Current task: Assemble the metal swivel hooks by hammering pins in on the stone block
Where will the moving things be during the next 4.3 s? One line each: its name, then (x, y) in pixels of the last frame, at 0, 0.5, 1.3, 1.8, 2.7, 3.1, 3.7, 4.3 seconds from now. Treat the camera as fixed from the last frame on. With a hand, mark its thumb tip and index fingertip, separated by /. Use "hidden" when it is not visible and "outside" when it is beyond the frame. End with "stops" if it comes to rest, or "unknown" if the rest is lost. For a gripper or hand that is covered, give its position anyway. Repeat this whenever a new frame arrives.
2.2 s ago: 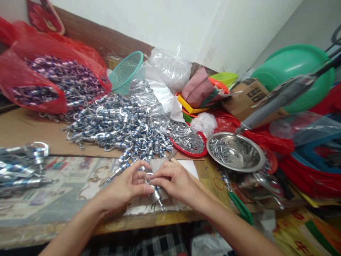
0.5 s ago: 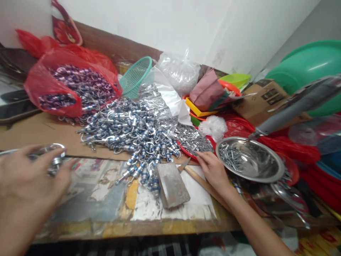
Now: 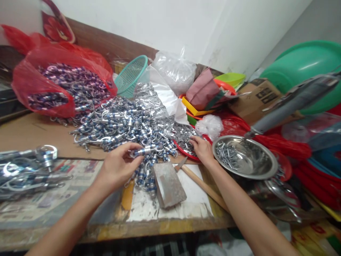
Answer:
silver swivel hook with blue bands: (143, 151) (162, 186) (164, 191) (162, 195) (160, 201) (159, 200) stops
left hand: (145, 158)/(142, 151) (160, 188)/(165, 178) (157, 184)/(158, 183) (158, 191)/(159, 193) (160, 192)/(156, 169) (162, 193)/(160, 165) stops
right hand: (191, 141)/(188, 138) (188, 149)/(183, 147) (174, 193)/(167, 187) (176, 206)/(165, 201) (186, 148)/(183, 147) (193, 147)/(189, 146) (168, 188)/(157, 186) (162, 196)/(160, 191)

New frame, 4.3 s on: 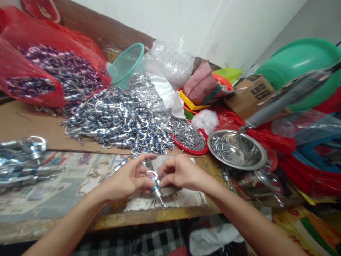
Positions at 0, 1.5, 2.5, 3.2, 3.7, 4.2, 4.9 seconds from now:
silver swivel hook with blue bands: (156, 189) (157, 190) (157, 190) (156, 191) (159, 191) (175, 197) (167, 184)
small hammer with wooden handle: (212, 186) (212, 186) (206, 183) (217, 200) (210, 185) (216, 187) (216, 187)
left hand: (158, 183)/(158, 157) (158, 183)/(156, 158) (159, 182)/(158, 158) (159, 183)/(157, 157) (156, 182)/(157, 181) (169, 189)/(169, 188) (168, 187)/(164, 177)
right hand: (160, 186)/(157, 181) (158, 183)/(156, 183) (187, 171)/(185, 160) (196, 194)/(179, 177) (190, 171)/(185, 163) (184, 140)/(182, 141) (172, 183)/(167, 188)

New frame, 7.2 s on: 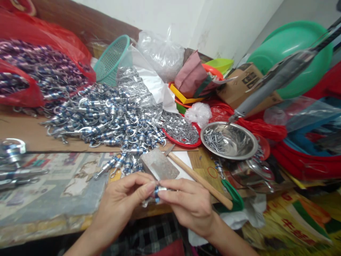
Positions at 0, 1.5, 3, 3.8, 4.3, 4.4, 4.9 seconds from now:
silver swivel hook with blue bands: (158, 193) (156, 186) (157, 187) (157, 180) (154, 179) (154, 179) (158, 181)
small hammer with wooden handle: (199, 178) (199, 178) (206, 183) (210, 188) stops
left hand: (154, 185)/(156, 190) (157, 178)/(148, 155) (155, 181)/(155, 176) (155, 180)/(158, 175) (153, 178)/(156, 166) (154, 180)/(158, 172) (156, 177)/(158, 181)
right hand: (169, 196)/(156, 199) (151, 179)/(149, 180) (194, 177)/(190, 165) (182, 135)/(177, 131) (159, 176)/(153, 176) (160, 177)/(154, 178) (169, 192)/(158, 190)

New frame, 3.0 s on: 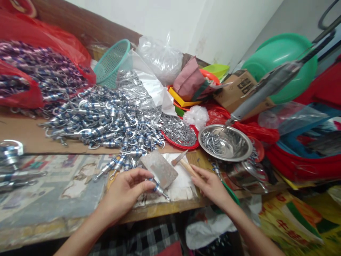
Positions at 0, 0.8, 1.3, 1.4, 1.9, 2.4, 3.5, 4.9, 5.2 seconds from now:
silver swivel hook with blue bands: (157, 189) (158, 181) (156, 181) (156, 182) (162, 184) (158, 178) (157, 185) stops
left hand: (155, 183)/(155, 178) (155, 182)/(158, 177) (153, 180)/(156, 168) (154, 182)/(158, 174) (156, 179)/(158, 183) (160, 185)/(151, 162) (155, 185)/(147, 159) stops
right hand: (192, 179)/(189, 167) (181, 138)/(176, 134) (160, 178)/(153, 178) (161, 178)/(154, 179) (169, 194)/(158, 191) (163, 179)/(159, 179) (164, 176)/(160, 179) (172, 173)/(161, 176) (163, 179)/(151, 182)

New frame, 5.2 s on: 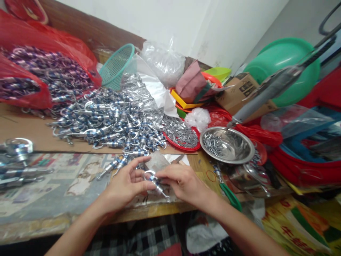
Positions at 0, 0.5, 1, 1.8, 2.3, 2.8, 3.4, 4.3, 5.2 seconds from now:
silver swivel hook with blue bands: (157, 184) (156, 184) (156, 185) (157, 185) (107, 173) (56, 160) stops
silver swivel hook with blue bands: hidden hidden hidden hidden hidden hidden (106, 140) (153, 176) (159, 183)
small hammer with wooden handle: (207, 190) (207, 190) (205, 185) (207, 208) (202, 179) (207, 181) stops
right hand: (164, 179)/(152, 181) (151, 175)/(143, 159) (195, 178)/(194, 174) (197, 201)/(180, 182) (189, 170)/(187, 158) (158, 192)/(155, 169) (183, 135)/(181, 136) (159, 173)/(163, 169) (170, 191)/(154, 193)

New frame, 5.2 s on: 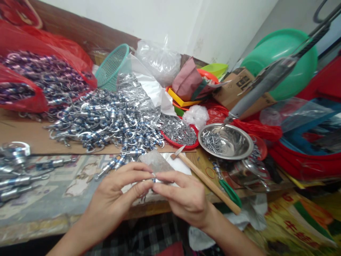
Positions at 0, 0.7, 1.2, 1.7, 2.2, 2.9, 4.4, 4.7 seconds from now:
small hammer with wooden handle: (207, 181) (207, 181) (207, 181) (207, 181) (207, 181) (205, 179) (200, 176) (200, 176)
left hand: (150, 183)/(156, 184) (154, 186)/(145, 163) (155, 182)/(147, 159) (154, 185)/(146, 158) (154, 185)/(146, 157) (154, 183)/(145, 157) (148, 174)/(151, 173) (148, 177)/(152, 174)
right hand: (165, 189)/(149, 191) (157, 189)/(153, 187) (174, 135)/(175, 132) (176, 143)/(173, 143) (158, 180)/(148, 180) (192, 173)/(190, 167) (175, 136)/(176, 133) (180, 136)/(177, 135)

